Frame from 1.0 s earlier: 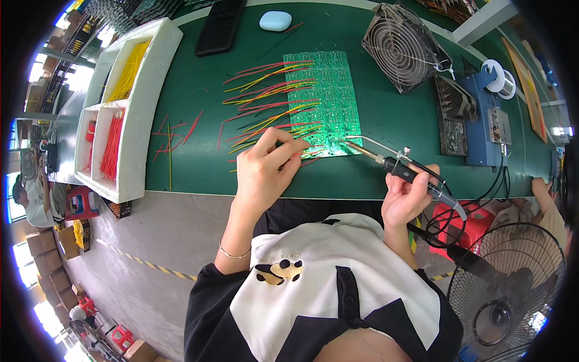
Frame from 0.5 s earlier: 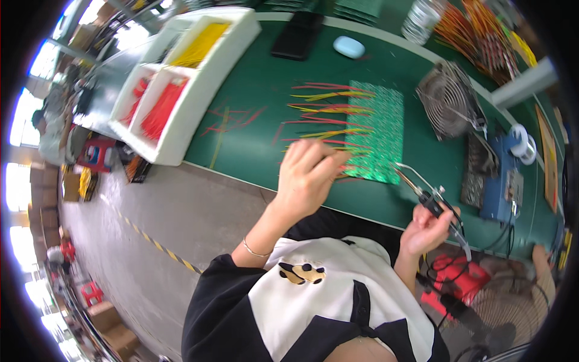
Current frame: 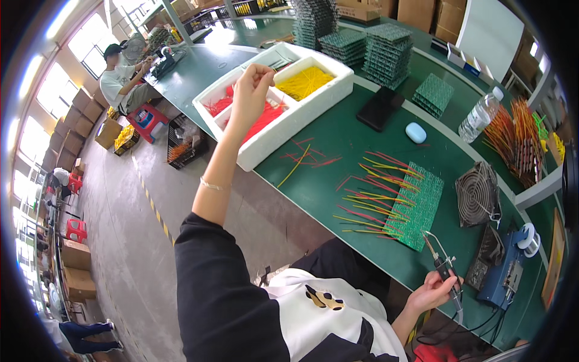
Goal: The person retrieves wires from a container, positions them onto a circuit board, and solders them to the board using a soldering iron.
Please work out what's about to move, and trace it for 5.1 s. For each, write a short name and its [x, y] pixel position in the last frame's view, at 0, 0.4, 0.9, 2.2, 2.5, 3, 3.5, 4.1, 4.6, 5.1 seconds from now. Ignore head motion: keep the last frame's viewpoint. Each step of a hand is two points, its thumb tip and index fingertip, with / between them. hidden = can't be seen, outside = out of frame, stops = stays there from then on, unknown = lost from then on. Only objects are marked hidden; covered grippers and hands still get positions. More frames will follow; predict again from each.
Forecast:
small bunch of short red wires: [318, 160] [318, 160] [318, 160] [318, 153] [324, 155] [320, 157] [320, 160] [340, 176] stops
left hand: [270, 75]/[270, 74] [272, 41]/[272, 40] [258, 105]/[258, 99] [314, 147]/[319, 140] [319, 151]/[319, 149] [312, 151]/[313, 149] [313, 160]/[315, 158] [330, 174]/[336, 163] [325, 177]/[327, 165] [319, 167]/[316, 166]
right hand: [457, 278]/[448, 274] [457, 276]/[449, 274] [455, 277]/[447, 273] [446, 278]/[443, 272] stops

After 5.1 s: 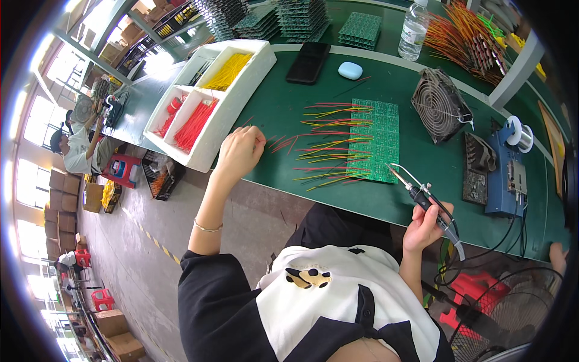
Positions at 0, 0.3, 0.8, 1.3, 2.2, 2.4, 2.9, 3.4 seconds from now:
soldering iron: [422, 198] [421, 197] [421, 198] [422, 199] [417, 202] [416, 202] [442, 199] [453, 197]
green circuit board with red and yellow wires: [374, 140] [374, 140] [374, 140] [374, 140] [374, 140] [374, 140] [374, 140] [375, 158]
small bunch of short red wires: [282, 143] [281, 141] [276, 135] [270, 116] hidden hidden hidden hidden
left hand: [262, 142]/[259, 142] [275, 141]/[270, 138] [274, 143]/[268, 142] [271, 124]/[272, 119] [318, 49]/[299, 50] [323, 62]/[298, 50] [344, 61]/[328, 50] [373, 144]/[358, 131]
right hand: [436, 205]/[430, 201] [435, 205]/[431, 198] [436, 205]/[430, 201] [434, 207]/[430, 201] [424, 207]/[422, 207] [424, 206]/[422, 206] [446, 209]/[446, 204] [460, 206]/[457, 205]

